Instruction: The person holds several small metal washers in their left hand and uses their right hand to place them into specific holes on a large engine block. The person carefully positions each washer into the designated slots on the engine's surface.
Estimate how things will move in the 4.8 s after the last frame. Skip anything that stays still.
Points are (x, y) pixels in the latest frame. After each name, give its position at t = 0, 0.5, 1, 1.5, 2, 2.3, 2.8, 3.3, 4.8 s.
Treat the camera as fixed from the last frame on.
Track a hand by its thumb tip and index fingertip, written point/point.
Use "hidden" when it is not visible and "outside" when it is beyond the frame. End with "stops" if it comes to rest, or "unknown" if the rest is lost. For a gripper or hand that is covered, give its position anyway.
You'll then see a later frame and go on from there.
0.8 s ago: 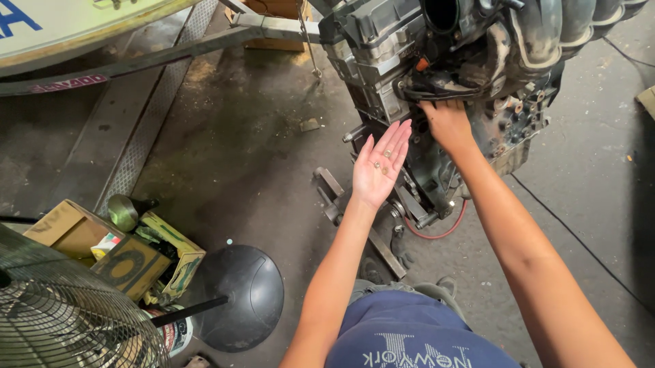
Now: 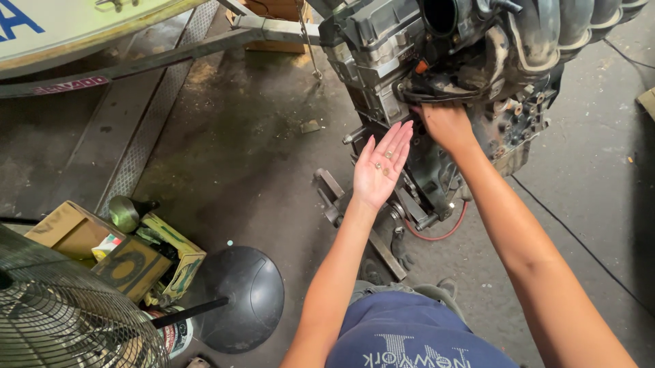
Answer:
single small metal washer: (378, 166) (380, 165) (377, 163) (378, 163) (379, 163) (378, 162) (375, 160) hidden (387, 133)
right hand: (411, 106)/(422, 101) (421, 110)/(420, 98) (416, 107)/(423, 100) (418, 106)/(424, 97) (420, 109)/(423, 101) (411, 104)/(421, 102) (410, 104)/(422, 99) (380, 162)/(381, 153) (396, 134)/(393, 133)

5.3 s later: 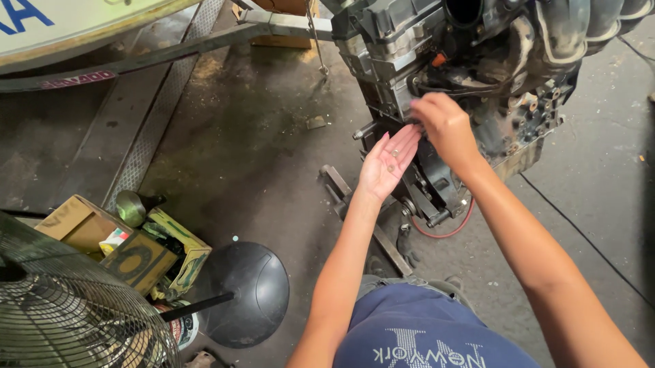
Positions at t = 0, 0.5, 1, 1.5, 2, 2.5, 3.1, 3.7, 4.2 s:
small metal washers: (392, 162) (372, 175) (378, 176) (380, 176) (381, 176) (380, 176) (384, 175) (387, 163) (387, 164)
single small metal washer: (412, 108) (417, 79) (416, 80) (416, 80) (416, 80) (416, 81) hidden hidden hidden
left hand: (390, 131)/(409, 125) (366, 150)/(386, 141) (375, 150)/(396, 142) (377, 151)/(399, 143) (377, 150)/(399, 142) (377, 149)/(399, 141) (382, 149)/(404, 141) (383, 135)/(405, 127) (381, 136)/(402, 127)
right hand: (417, 110)/(413, 105) (416, 79)/(420, 77) (415, 78)/(420, 73) (417, 78)/(424, 70) (418, 80)/(424, 77) (415, 78)/(424, 81) (409, 90)/(418, 77) (411, 98)/(420, 74) (409, 104)/(419, 75)

